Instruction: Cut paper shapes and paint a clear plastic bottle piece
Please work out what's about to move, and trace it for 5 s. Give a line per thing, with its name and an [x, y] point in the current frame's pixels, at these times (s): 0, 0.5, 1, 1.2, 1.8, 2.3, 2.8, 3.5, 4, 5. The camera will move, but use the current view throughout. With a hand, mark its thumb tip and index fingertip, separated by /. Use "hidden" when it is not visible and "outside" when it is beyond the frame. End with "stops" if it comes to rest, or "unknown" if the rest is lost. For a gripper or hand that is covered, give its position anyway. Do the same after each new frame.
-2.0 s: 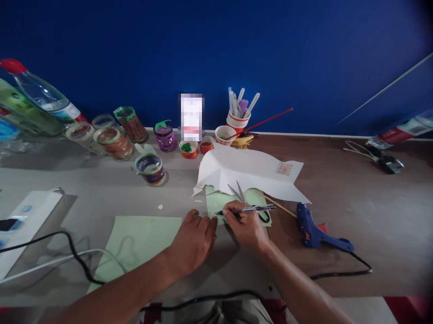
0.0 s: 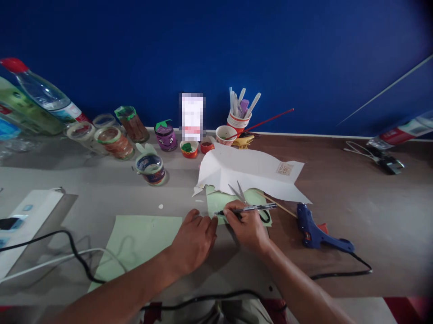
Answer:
black ballpoint pen: [246, 209] [265, 202] stops
tiny white paper cutout: [214, 214] [215, 216] [199, 197] [199, 199] [193, 197] hidden hidden hidden hidden [182, 196]
tiny white paper cutout: hidden hidden [207, 213] [207, 213] [207, 213] [206, 213] hidden hidden hidden [184, 219]
left hand: [213, 231]/[217, 218] [211, 227]/[218, 221] [194, 211]/[202, 196] [188, 205]/[201, 200] [190, 196]/[194, 197] [205, 215]/[206, 211] [206, 213]/[208, 213] [206, 213]/[206, 214] [205, 210]/[206, 212] [179, 195]/[182, 199]
right hand: [227, 208]/[225, 215] [242, 198]/[239, 204] [241, 199]/[239, 203] [242, 199]/[239, 204] [241, 199]/[239, 204] stops

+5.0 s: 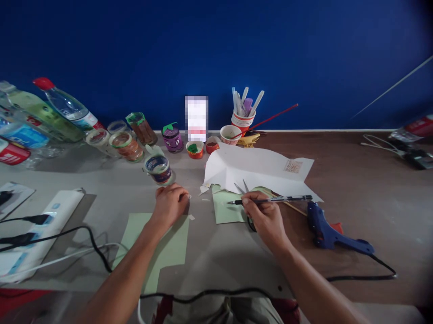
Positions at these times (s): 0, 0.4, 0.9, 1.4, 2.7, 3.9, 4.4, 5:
black ballpoint pen: [269, 200] [269, 200] [269, 200] [268, 200] [267, 200] [268, 203] [267, 203] [258, 204]
tiny white paper cutout: [191, 217] [191, 217] [195, 214] [200, 210] hidden [223, 212] stops
left hand: [186, 194]/[189, 198] [183, 193]/[191, 193] [191, 213]/[192, 217] [192, 208]/[195, 213] [216, 210]/[218, 213] [216, 225]/[225, 218] [219, 231]/[223, 215] [221, 232]/[223, 216]
right hand: [244, 198]/[243, 204] [245, 197]/[243, 203] [244, 198]/[242, 203] [244, 198]/[243, 203] [243, 198]/[241, 205] [242, 200]/[239, 206] [241, 201]/[239, 206] [236, 205]/[233, 210]

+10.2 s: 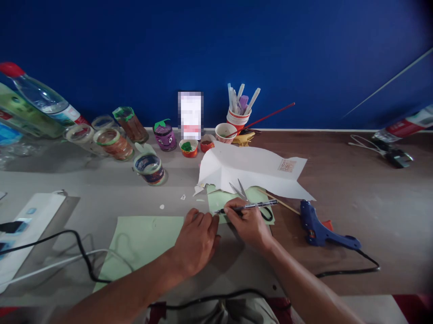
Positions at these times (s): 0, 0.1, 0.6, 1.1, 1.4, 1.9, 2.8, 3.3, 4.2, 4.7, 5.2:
black ballpoint pen: [247, 207] [248, 207] [247, 206] [247, 207] [246, 206] [248, 205] [251, 204] [247, 205] [246, 206] [256, 203] [261, 203]
right hand: [228, 208]/[225, 213] [228, 208]/[225, 214] [228, 208]/[225, 214] [228, 208]/[225, 214] [228, 208]/[225, 213] [228, 207]/[225, 214] [232, 204]/[230, 212] [229, 207]/[226, 214] [228, 207]/[226, 213] [233, 203]/[230, 209] [236, 199]/[231, 203]

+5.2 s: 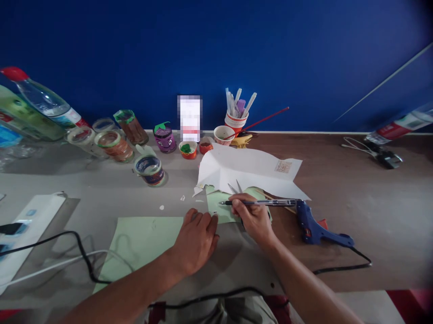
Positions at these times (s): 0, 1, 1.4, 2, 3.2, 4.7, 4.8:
black ballpoint pen: [258, 202] [249, 207] [246, 207] [245, 207] [245, 207] [248, 204] [249, 203]
right hand: [234, 199]/[230, 203] [230, 206]/[224, 210] [227, 207]/[223, 213] [227, 207]/[222, 213] [226, 208]/[221, 213] [229, 205]/[225, 211] [230, 204]/[227, 210]

